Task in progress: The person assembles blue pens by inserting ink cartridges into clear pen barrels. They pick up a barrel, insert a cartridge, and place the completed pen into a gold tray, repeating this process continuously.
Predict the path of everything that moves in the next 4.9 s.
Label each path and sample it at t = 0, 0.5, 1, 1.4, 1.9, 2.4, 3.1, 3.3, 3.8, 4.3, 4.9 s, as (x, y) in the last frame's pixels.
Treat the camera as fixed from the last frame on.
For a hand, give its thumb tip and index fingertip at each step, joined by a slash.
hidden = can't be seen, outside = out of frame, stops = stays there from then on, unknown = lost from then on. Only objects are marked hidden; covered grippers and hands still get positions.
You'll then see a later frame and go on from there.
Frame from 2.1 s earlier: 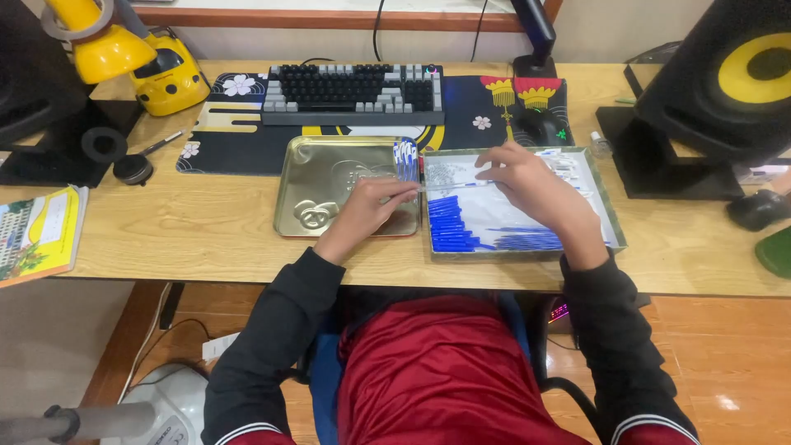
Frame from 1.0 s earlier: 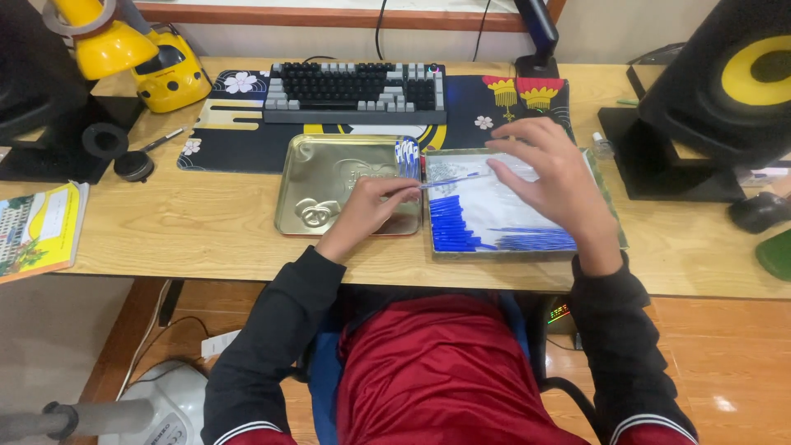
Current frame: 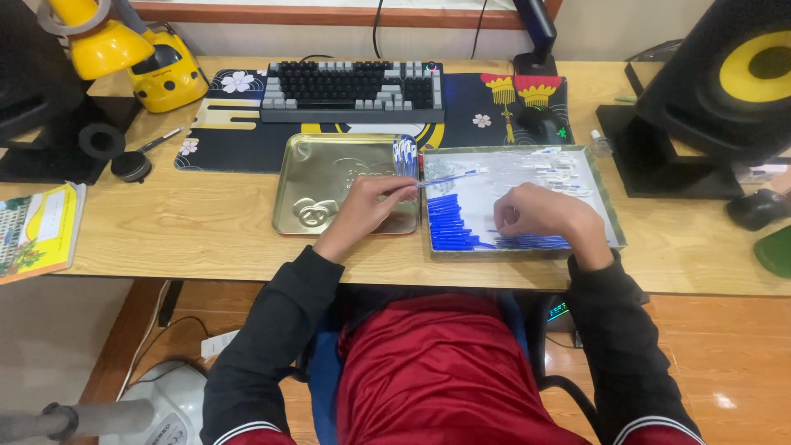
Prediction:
thin blue ink cartridge: hidden (520, 198) (540, 150) (545, 198) hidden hidden hidden hidden hidden hidden hidden
blue pen plunger: hidden hidden hidden hidden hidden (479, 245) (488, 179) (501, 161) (498, 154) (496, 162) (484, 175)
right hand: (500, 237)/(500, 230) (518, 207)/(511, 196) (534, 159)/(526, 141) (529, 204)/(513, 204) (516, 220)/(507, 211) (474, 243)/(472, 239) (508, 185)/(501, 174) (521, 165)/(517, 155) (518, 158)/(514, 149) (514, 165)/(509, 156) (500, 180)/(494, 173)

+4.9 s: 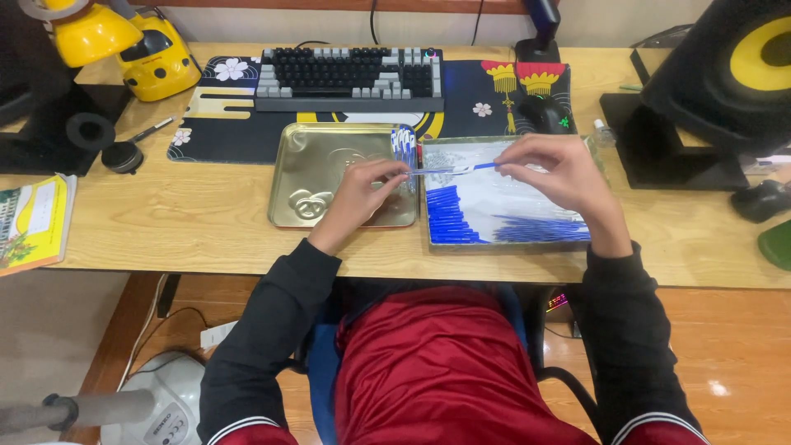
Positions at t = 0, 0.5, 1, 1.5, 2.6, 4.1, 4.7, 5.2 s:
clear pen barrel: (439, 172) (444, 176) (438, 179) (444, 179) (451, 183) (395, 151) stops
left hand: (405, 179)/(415, 170) (411, 182)/(423, 176) (410, 182)/(422, 178) (410, 187)/(421, 178) (415, 191)/(429, 184) (402, 186)/(404, 162) stops
right hand: (502, 171)/(496, 163) (488, 169)/(463, 162) (468, 179)/(453, 176) (452, 186)/(449, 174) (457, 188)/(442, 179) (525, 145)/(514, 149) (517, 188)/(513, 178) (509, 201)/(506, 191)

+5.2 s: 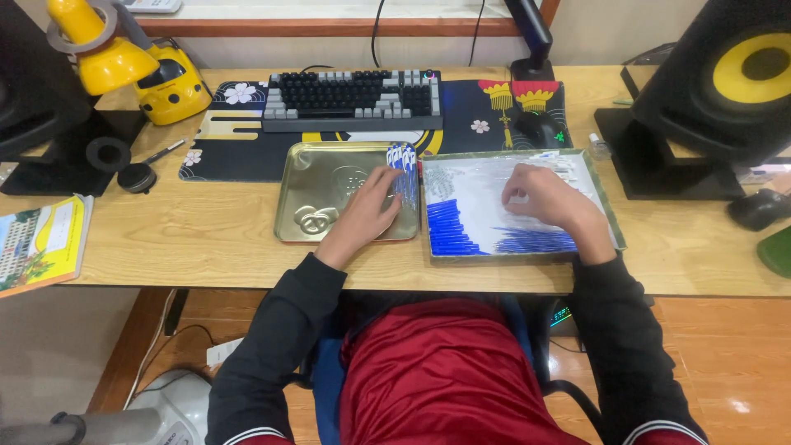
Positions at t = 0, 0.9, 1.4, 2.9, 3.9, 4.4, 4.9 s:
clear pen barrel: hidden (455, 201) (436, 209) (448, 171) stops
left hand: (400, 199)/(406, 174) (426, 212)/(438, 198) (434, 220)/(441, 208) (403, 178)/(412, 171) stops
right hand: (507, 213)/(505, 204) (471, 208)/(459, 203) (442, 221)/(438, 217) (486, 244)/(488, 239) (493, 236)/(487, 217) stops

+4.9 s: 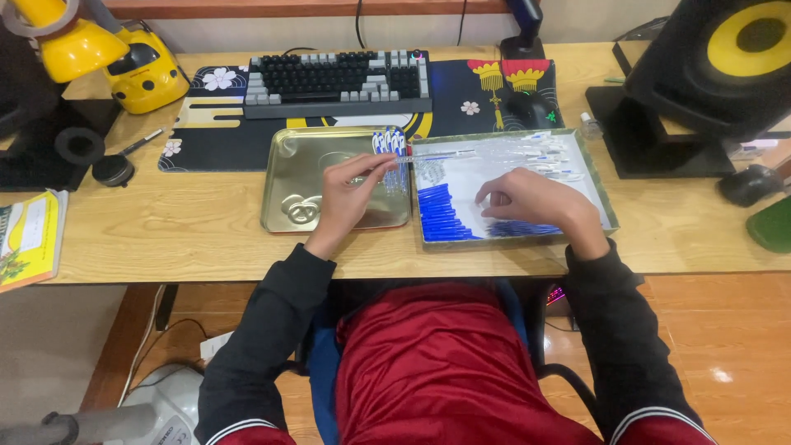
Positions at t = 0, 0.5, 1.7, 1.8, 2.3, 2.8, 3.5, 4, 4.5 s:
right hand: (480, 216)/(475, 197) (484, 214)/(482, 201) (445, 182)/(437, 173) (446, 181)/(438, 174) (447, 182)/(443, 176) (449, 182)/(448, 177) (450, 181)/(448, 174) (455, 164)/(448, 156) (451, 162)/(449, 148)

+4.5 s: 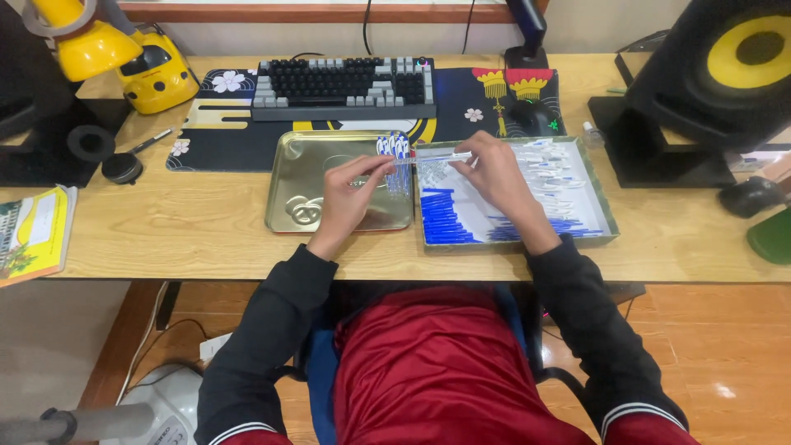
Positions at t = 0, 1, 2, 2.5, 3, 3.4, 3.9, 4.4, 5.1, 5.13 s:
clear pen barrel: (434, 158) (423, 145) (424, 147) (426, 151) (426, 162) (429, 152) (429, 149) (427, 148) (430, 158) (430, 159)
thin blue ink cartridge: hidden hidden hidden hidden hidden hidden hidden (507, 194) (488, 156) (485, 156)
right hand: (456, 166)/(454, 152) (474, 129)/(468, 126) (470, 134)/(466, 126) (459, 146)/(459, 131) (456, 159)/(454, 152) (503, 212)/(498, 203) (510, 230)/(506, 220) (510, 202)/(505, 194) (498, 160)/(492, 155) (497, 161)/(491, 157)

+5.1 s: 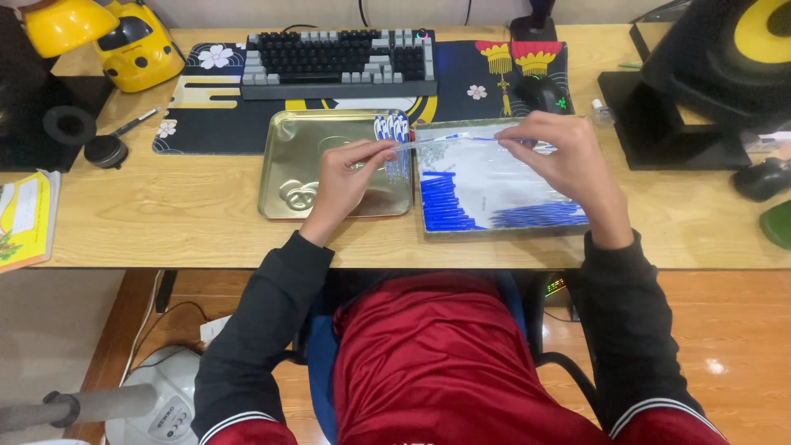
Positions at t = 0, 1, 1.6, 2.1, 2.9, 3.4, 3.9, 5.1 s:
clear pen barrel: (430, 141) (442, 157) (435, 145) (435, 148) (436, 135) (436, 145) (438, 154) (437, 163)
thin blue ink cartridge: (489, 138) (461, 156) hidden hidden hidden hidden hidden hidden
blue pen plunger: hidden hidden (438, 173) (442, 177) (488, 120) (487, 131) (485, 146) hidden
left hand: (392, 151)/(401, 144) (403, 164)/(409, 157) (402, 164)/(407, 153) (401, 164)/(406, 155) (394, 156)/(401, 151) (396, 159)/(403, 151) (399, 162)/(410, 156) (403, 169)/(412, 160)
right hand: (502, 143)/(495, 139) (466, 156)/(459, 132) (464, 177)/(458, 171) (458, 180)/(455, 176) (508, 118)/(504, 113) (507, 136)/(506, 126) (503, 148)/(500, 141) (473, 167)/(463, 161)

